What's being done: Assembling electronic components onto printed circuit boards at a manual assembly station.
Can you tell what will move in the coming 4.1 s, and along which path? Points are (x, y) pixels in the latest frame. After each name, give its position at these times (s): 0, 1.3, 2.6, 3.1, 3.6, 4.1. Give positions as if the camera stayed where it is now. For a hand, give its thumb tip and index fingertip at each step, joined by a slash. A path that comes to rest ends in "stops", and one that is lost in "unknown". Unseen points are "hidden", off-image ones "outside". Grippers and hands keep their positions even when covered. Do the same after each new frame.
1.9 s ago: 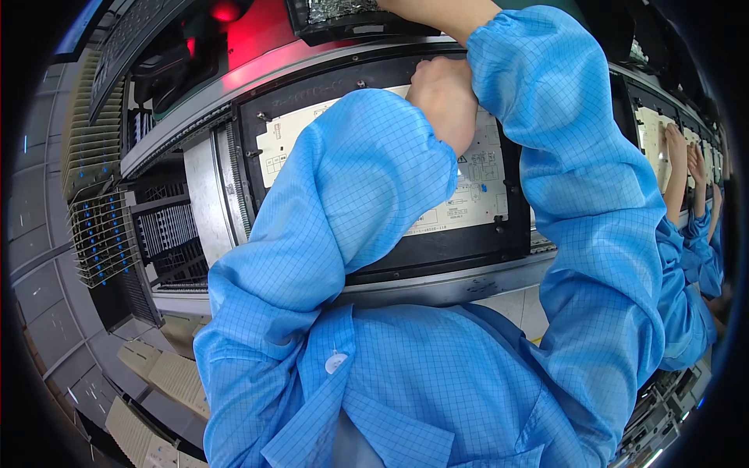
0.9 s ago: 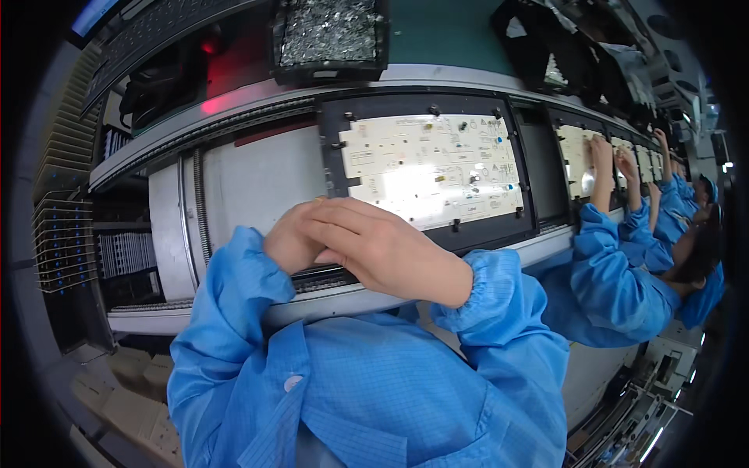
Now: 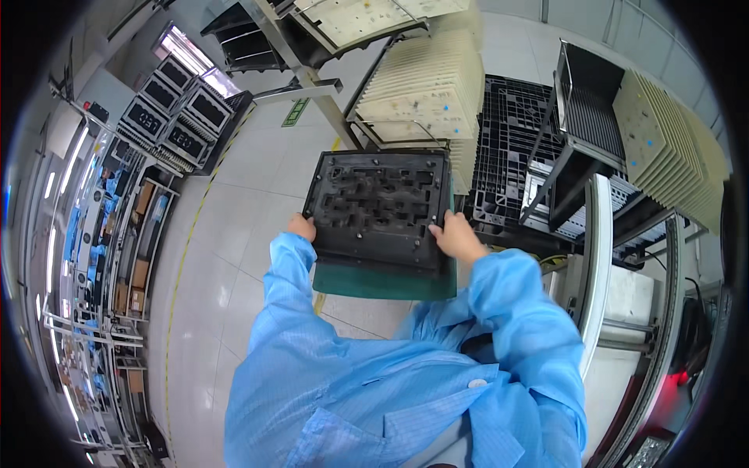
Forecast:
black carrier pallet: (378, 211) (621, 353) (613, 361) stops
cream printed circuit board: hidden hidden (673, 205) (648, 361) (622, 362) (619, 366)
left hand: (310, 222)/(300, 219) (625, 262)/(615, 251) (675, 255)/(700, 210) (681, 289)/(691, 288) (655, 297)/(665, 303) (624, 338)/(640, 345)
right hand: (436, 229)/(451, 221) (567, 432)/(579, 432) (644, 277)/(675, 256) (634, 431)/(653, 435) (607, 427)/(629, 427) (610, 440)/(625, 436)

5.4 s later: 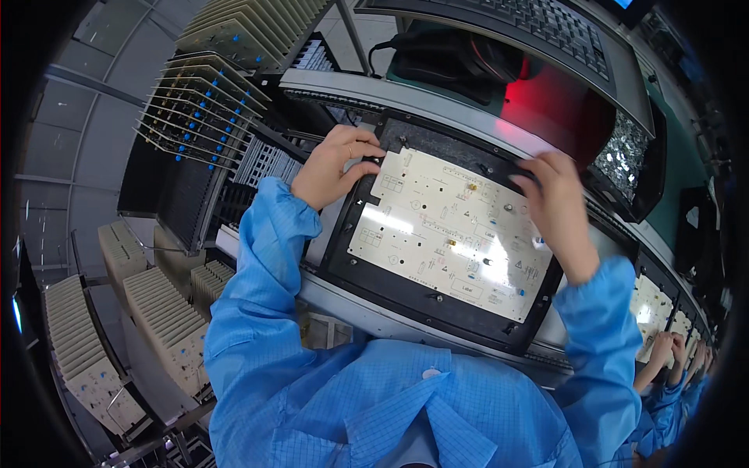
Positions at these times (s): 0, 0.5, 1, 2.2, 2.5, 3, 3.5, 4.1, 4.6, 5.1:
small metal terminals: hidden hidden hidden hidden hidden hidden (519, 247) (571, 249) (574, 264) (578, 264)
left hand: (371, 171)/(380, 151) (389, 168)/(389, 163) (348, 239)/(360, 215) (351, 247)/(361, 247) (330, 260)/(362, 246) (338, 272)/(354, 258) (416, 242)/(432, 229) (508, 250)/(511, 245) (529, 204)/(525, 200) (527, 206)/(522, 203)
right hand: (524, 180)/(529, 167) (501, 183)/(492, 171) (542, 315)/(548, 299) (436, 310)/(445, 292) (481, 266)/(486, 254) (591, 152)/(597, 150) (524, 246)/(523, 243) (571, 253)/(568, 246) (578, 260)/(574, 256) (583, 262)/(580, 256)

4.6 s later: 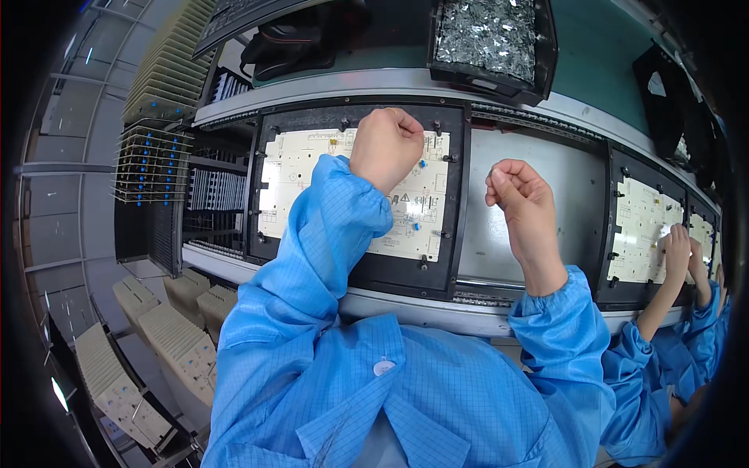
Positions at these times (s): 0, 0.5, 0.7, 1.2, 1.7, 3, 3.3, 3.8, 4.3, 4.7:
left hand: (416, 134)/(414, 132) (415, 137)/(413, 136) (417, 137)/(415, 137) (413, 173)/(406, 157) (410, 199)/(404, 192) (424, 133)/(424, 130) (424, 135)/(423, 132) (433, 141)/(434, 139) (393, 166)/(396, 157) (401, 199)/(399, 194)
right hand: (494, 172)/(489, 169) (498, 171)/(494, 166) (497, 170)/(492, 166) (484, 157)/(483, 150) (456, 140)/(469, 117) (477, 175)/(478, 171) (491, 164)/(492, 164) (462, 137)/(465, 125) (464, 136)/(477, 117) (462, 38)/(463, 33)

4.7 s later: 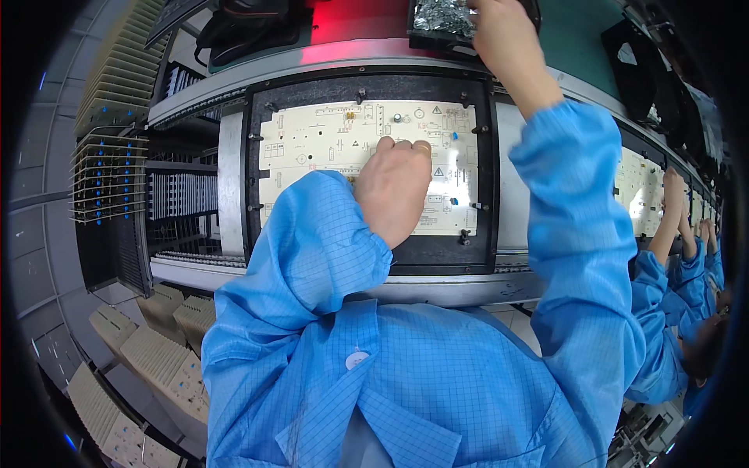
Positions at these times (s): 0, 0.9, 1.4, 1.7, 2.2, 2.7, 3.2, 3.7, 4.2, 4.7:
small metal terminals: hidden hidden (480, 172) (465, 169) hidden hidden hidden hidden (467, 168) hidden
left hand: (420, 176)/(417, 171) (446, 175)/(446, 168) (450, 174)/(451, 162) (400, 199)/(404, 183) (404, 203)/(408, 186) (429, 169)/(430, 165) (447, 170)/(446, 165) (447, 174)/(442, 171) (406, 154)/(404, 138) (233, 209)/(238, 183)
right hand: (481, 10)/(482, 6) (522, 50)/(517, 49) (489, 173)/(487, 167) (474, 175)/(477, 167) (477, 162)/(477, 148) (446, 15)/(448, 16) outside (532, 143)/(531, 136) (483, 173)/(480, 162) (488, 175)/(485, 155)

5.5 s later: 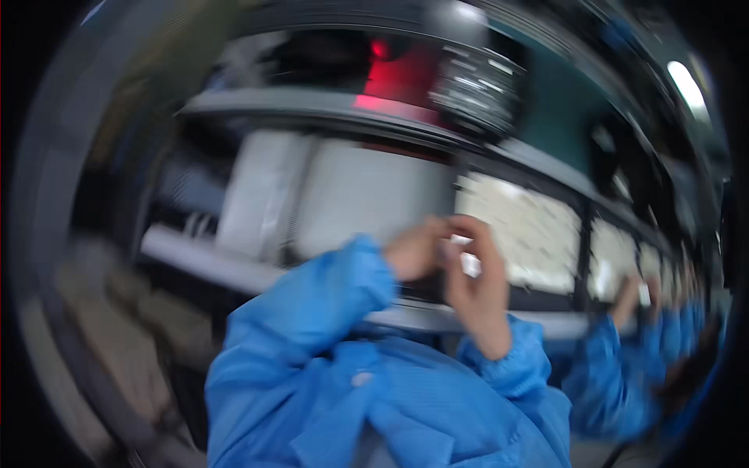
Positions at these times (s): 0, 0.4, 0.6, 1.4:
black carrier pallet: (517, 234) (506, 245) (500, 251) (464, 284)
cream printed circuit board: (518, 232) (507, 242) (501, 248) (465, 279)
black carrier pallet: hidden (192, 399) (211, 404) (196, 316)
left hand: (446, 253)/(462, 237) (177, 407)/(177, 414) (222, 447)/(235, 456) (148, 379)/(152, 369)
right hand: (451, 243)/(453, 222) (203, 328)/(200, 317) (213, 376)/(210, 363) (298, 301)/(282, 266)

